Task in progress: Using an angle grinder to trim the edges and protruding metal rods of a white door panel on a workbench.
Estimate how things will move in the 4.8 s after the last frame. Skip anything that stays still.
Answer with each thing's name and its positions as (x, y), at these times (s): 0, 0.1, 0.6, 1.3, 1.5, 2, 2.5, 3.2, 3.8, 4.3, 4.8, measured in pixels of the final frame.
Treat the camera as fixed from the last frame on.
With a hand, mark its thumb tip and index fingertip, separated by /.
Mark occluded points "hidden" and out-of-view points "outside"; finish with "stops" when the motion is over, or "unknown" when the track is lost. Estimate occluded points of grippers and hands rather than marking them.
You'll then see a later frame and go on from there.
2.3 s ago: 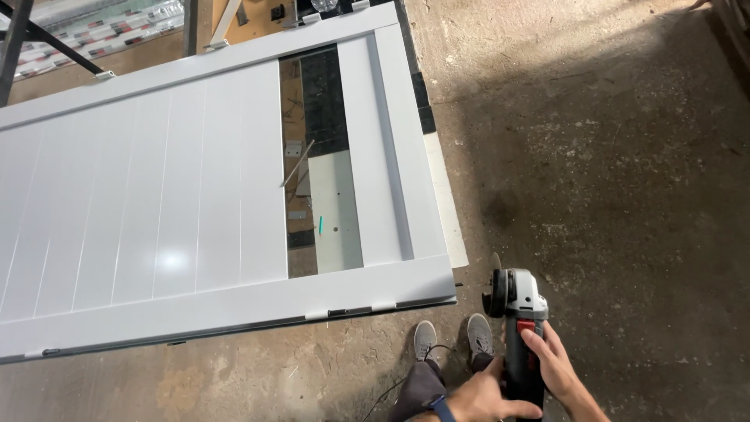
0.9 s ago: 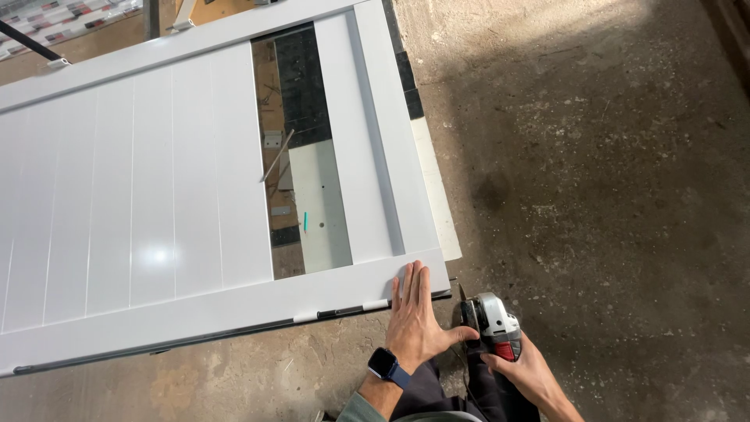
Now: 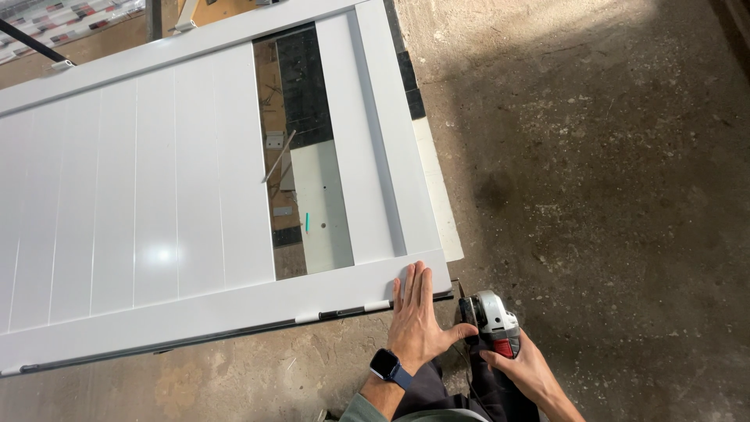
black and red angle grinder: (502, 340) (501, 340) (502, 338) (502, 337) (500, 337) (499, 338) (498, 336) (499, 335) (500, 335) (500, 330) (516, 317)
right hand: (484, 352)/(496, 334) (483, 351)/(496, 333) (484, 350)/(497, 334) (484, 348)/(495, 331) (483, 347)/(495, 330) (481, 348)/(492, 331) (480, 345)/(489, 328) (479, 344)/(487, 328) (481, 343)/(490, 326) (484, 342)/(495, 327) (501, 337)/(517, 311)

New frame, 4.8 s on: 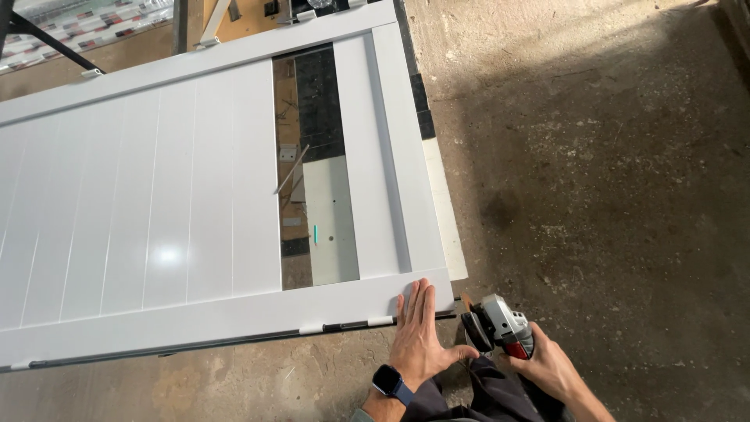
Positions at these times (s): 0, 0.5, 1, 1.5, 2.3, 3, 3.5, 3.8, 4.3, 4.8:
black and red angle grinder: (516, 338) (517, 323) (517, 314) (523, 309) (520, 316) (516, 303) (516, 300) (516, 309) (521, 325) (523, 327)
left hand: (476, 356)/(426, 285) (475, 340)/(419, 284) (476, 332)/(415, 285) (478, 325)/(412, 283) (466, 342)/(417, 284) (479, 339)/(412, 284) (482, 331)/(410, 284) (467, 334)/(406, 284) (426, 314)/(407, 282) (470, 359)/(414, 291)
right hand: (501, 357)/(517, 331) (510, 346)/(524, 309) (518, 333)/(517, 297) (518, 328)/(513, 301) (527, 338)/(516, 292) (517, 325)/(517, 287) (513, 319)/(494, 283) (514, 313)/(503, 315) (521, 323)/(512, 343) (516, 335)/(515, 312)

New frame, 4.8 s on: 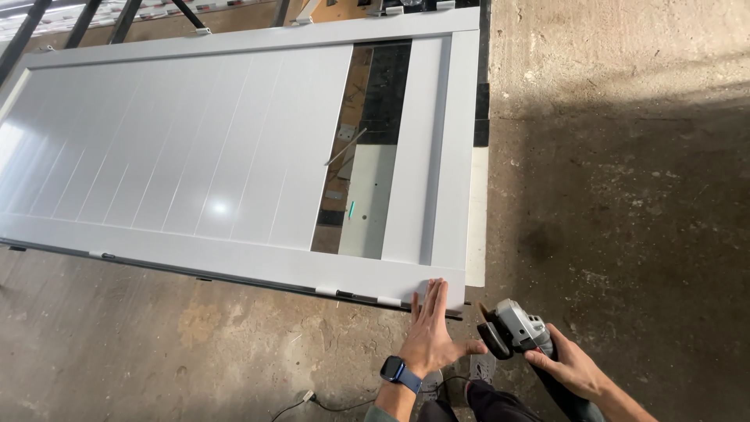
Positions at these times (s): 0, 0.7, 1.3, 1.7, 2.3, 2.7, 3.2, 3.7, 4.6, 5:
black and red angle grinder: (537, 348) (528, 342) (541, 346) (522, 346) (499, 324) (424, 303) (382, 283) (355, 284) (382, 281) (387, 289)
white door panel: (240, 150) (240, 150) (240, 150) (240, 150) (193, 161) (183, 159) (187, 168) (159, 158) (201, 139) (211, 144)
left hand: (480, 352)/(438, 280) (484, 369)/(444, 283) (469, 352)/(438, 282) (425, 325)/(417, 290) (308, 287)/(285, 280) (298, 282)/(279, 277) (308, 281)/(290, 276) (296, 284)/(279, 282) (289, 272)/(277, 271) (292, 280)/(277, 278)
right hand: (528, 352)/(531, 333) (525, 368)/(547, 329) (533, 370)/(566, 337) (506, 358)/(526, 328) (491, 333)/(484, 319) (415, 303)/(412, 290) (378, 277)/(375, 276) (345, 280)/(348, 277) (371, 279)/(371, 274) (377, 284)/(379, 272)

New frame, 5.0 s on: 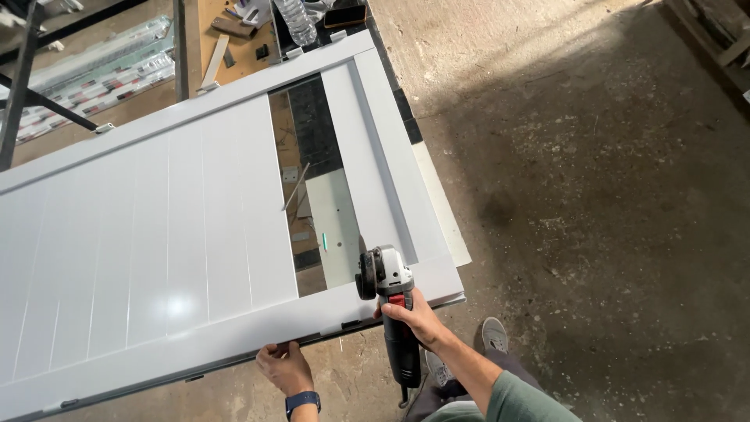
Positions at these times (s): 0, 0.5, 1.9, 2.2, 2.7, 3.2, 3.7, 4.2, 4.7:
black and red angle grinder: (396, 308) (393, 315) (380, 311) (351, 305) (273, 292) (114, 336) (35, 305) outside (10, 277)
white door panel: (170, 229) (153, 240) (271, 177) stops
small green marker: (325, 241) (325, 241) (325, 241) (325, 241) (407, 219) hidden hidden hidden hidden
left hand: (293, 341)/(278, 344) (308, 330)/(296, 335) (313, 342)/(290, 347) (379, 340)/(368, 322) (310, 327)/(277, 329) (171, 361)/(126, 377) (49, 359)/outside outside outside
right hand: (386, 307)/(382, 295) (383, 317)/(379, 314) (374, 307)/(367, 312) (358, 286)/(338, 297) (412, 222)/(406, 213) unknown

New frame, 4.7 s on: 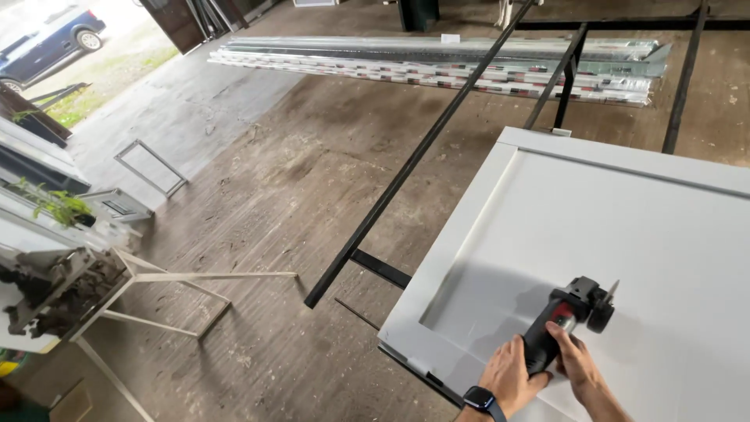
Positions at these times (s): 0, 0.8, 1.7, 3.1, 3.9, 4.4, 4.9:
black and red angle grinder: (560, 320) (534, 340) (496, 352) stops
thin dark metal rod: (357, 314) (357, 314) (347, 334) (345, 328) (362, 338) (357, 333) (358, 331)
left hand: (543, 379)/(518, 346) (509, 395)/(495, 366) (376, 355)/(381, 351) (382, 369)/(380, 345) (420, 394)/(435, 380) (381, 349)/(386, 336) (380, 352)/(384, 348)
right hand: (551, 325)/(547, 343) (579, 391)/(587, 400) outside outside/(475, 419) outside outside outside

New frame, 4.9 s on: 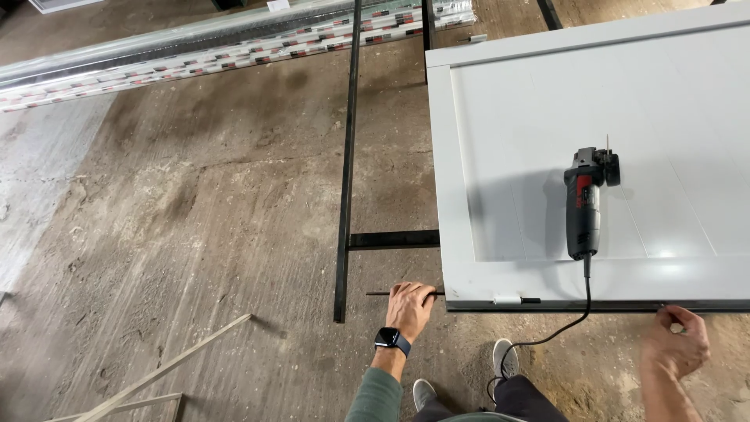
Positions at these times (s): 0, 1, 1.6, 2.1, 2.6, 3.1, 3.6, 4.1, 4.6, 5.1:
small green marker: hidden hidden hidden hidden hidden (594, 307) (450, 279) (447, 286) hidden hidden
right hand: (665, 315)/(667, 314) (675, 311)/(687, 310) (664, 310)/(683, 314) (668, 307)/(688, 322) (651, 311)/(662, 314) (587, 303)/(578, 293) (446, 274)/(452, 283) (448, 287)/(447, 290) (440, 286)/(445, 284) (442, 291)/(448, 287)

